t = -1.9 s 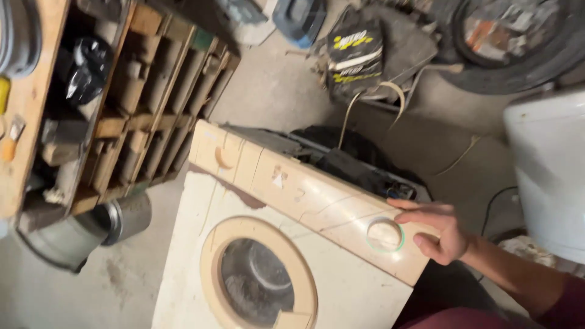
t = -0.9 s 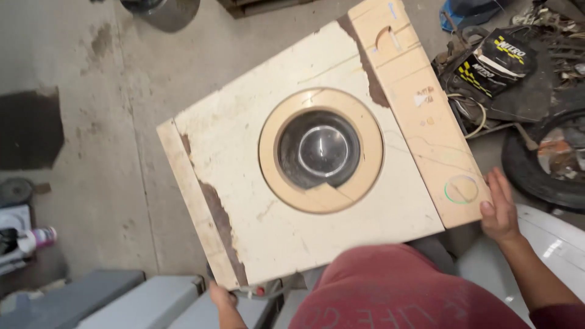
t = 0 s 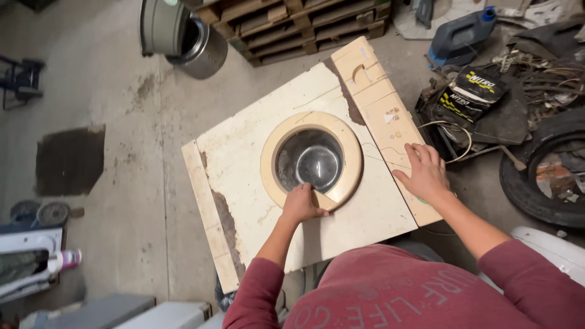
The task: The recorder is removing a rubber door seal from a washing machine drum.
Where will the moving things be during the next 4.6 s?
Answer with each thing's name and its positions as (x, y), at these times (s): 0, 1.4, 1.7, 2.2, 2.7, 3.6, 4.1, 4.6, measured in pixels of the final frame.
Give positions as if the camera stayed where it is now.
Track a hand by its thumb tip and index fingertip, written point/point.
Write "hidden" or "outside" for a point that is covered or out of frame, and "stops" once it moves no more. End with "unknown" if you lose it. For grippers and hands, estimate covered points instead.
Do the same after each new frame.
round washer door with glass bowl: (311, 163) (252, 83) (234, 90) stops
gray rubber door seal: hidden (316, 164) (316, 164) (318, 174) (326, 181) (320, 181) (314, 176) (323, 175)
left hand: (327, 217)/(311, 188) (213, 59)/(204, 65) (184, 89)/(169, 87) (290, 179)/(284, 168) (291, 166)/(289, 172) (291, 161)/(288, 158) (292, 161)/(288, 159) (291, 161)/(292, 162)
right hand: (395, 174)/(409, 147) (392, 166)/(401, 144) (342, 164)/(344, 148) (308, 163)/(304, 159) (309, 166)/(304, 162) (302, 167)/(300, 162) (297, 154)/(292, 150) (304, 143)/(303, 144)

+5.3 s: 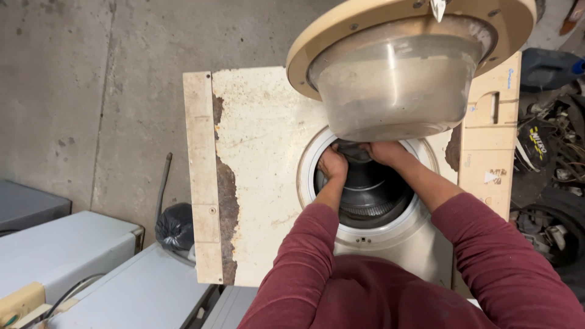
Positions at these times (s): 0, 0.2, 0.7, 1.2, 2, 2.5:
left hand: (335, 145)/(330, 141) (333, 145)/(329, 142) (329, 144)/(328, 140) (332, 148)/(333, 149) (348, 143)/(346, 144) (350, 140)/(350, 131)
right hand: (360, 144)/(359, 134) (363, 135)/(360, 128) (359, 133)/(357, 124) (356, 135)/(357, 123) (379, 142)/(381, 141) (384, 139)/(393, 134)

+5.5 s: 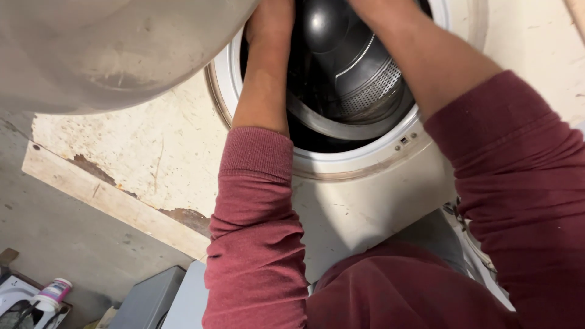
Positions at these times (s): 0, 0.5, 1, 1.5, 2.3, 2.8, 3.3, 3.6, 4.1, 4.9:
gray rubber door seal: hidden hidden (339, 46) (339, 43) (357, 39) (345, 45) (347, 47) (349, 45) stops

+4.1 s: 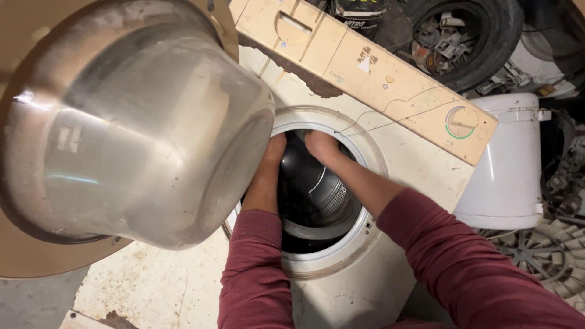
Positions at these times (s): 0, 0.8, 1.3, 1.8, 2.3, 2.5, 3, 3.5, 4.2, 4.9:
gray rubber door seal: (309, 186) (308, 184) (308, 185) (311, 183) (308, 186) (301, 190) (293, 192) (295, 192) (287, 194) (292, 193)
left hand: (278, 102)/(273, 97) (279, 111)/(272, 102) (286, 112)/(275, 100) (286, 108)/(279, 96) (286, 110)/(280, 101) (278, 116)/(268, 103) (263, 122)/(252, 115) (262, 120)/(249, 110) (255, 172)/(231, 189) (271, 202)/(245, 221)
right hand: (307, 130)/(308, 121) (305, 111)/(306, 101) (304, 116)/(306, 111) (307, 126)/(310, 121) (339, 186)/(331, 166) (308, 163)/(300, 133) (283, 156)/(282, 133) (282, 152)/(273, 126) (270, 165)/(261, 140) (261, 163)/(260, 147)

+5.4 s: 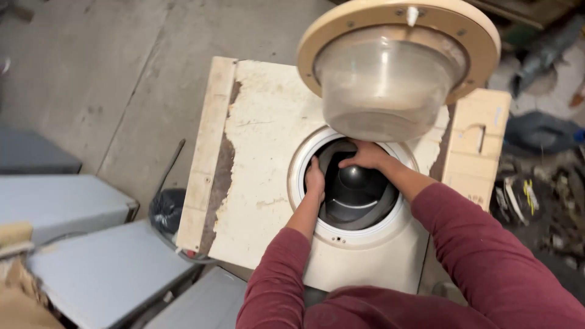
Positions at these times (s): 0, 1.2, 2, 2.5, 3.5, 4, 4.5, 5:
gray rubber door seal: (355, 185) (352, 187) (352, 189) (349, 191) (339, 189) stops
left hand: (318, 157)/(315, 162) (336, 170)/(312, 162) (322, 167)/(316, 165) (312, 166)/(304, 165) (308, 183)/(302, 181) (306, 180)/(302, 186) (304, 188)/(300, 188) (304, 186)/(300, 188)
right hand: (343, 165)/(344, 142) (327, 155)/(332, 144) (326, 157)/(328, 148) (321, 161)/(311, 156) (311, 160)/(309, 159) stops

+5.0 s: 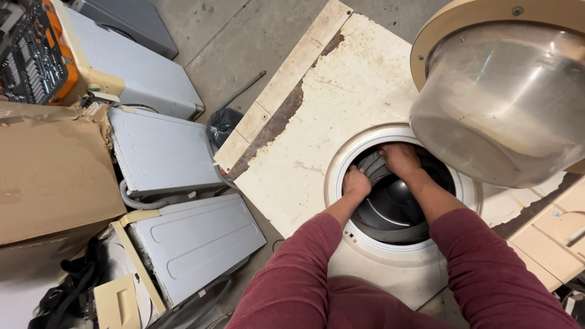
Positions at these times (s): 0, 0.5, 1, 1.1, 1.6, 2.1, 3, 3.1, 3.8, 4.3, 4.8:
gray rubber door seal: (391, 195) (389, 195) (390, 195) (389, 196) (393, 196) (389, 196) (386, 197) (393, 197) (393, 136) (403, 145) (370, 167)
left hand: (361, 169)/(355, 169) (364, 171)/(355, 168) (362, 164)/(355, 165) (363, 164)/(358, 165) (358, 165)/(348, 164) (352, 158)/(347, 158) (358, 157)/(358, 156) (369, 155)/(368, 154) (377, 136)/(373, 130) (383, 143)/(377, 138) (362, 151)/(352, 148)
right hand: (384, 152)/(380, 150) (384, 153)/(380, 150) (381, 152)/(379, 149) (380, 152)/(378, 150) (374, 166)/(366, 156) (365, 155)/(365, 147) (370, 149)/(369, 142) (374, 154)/(372, 148) outside outside outside

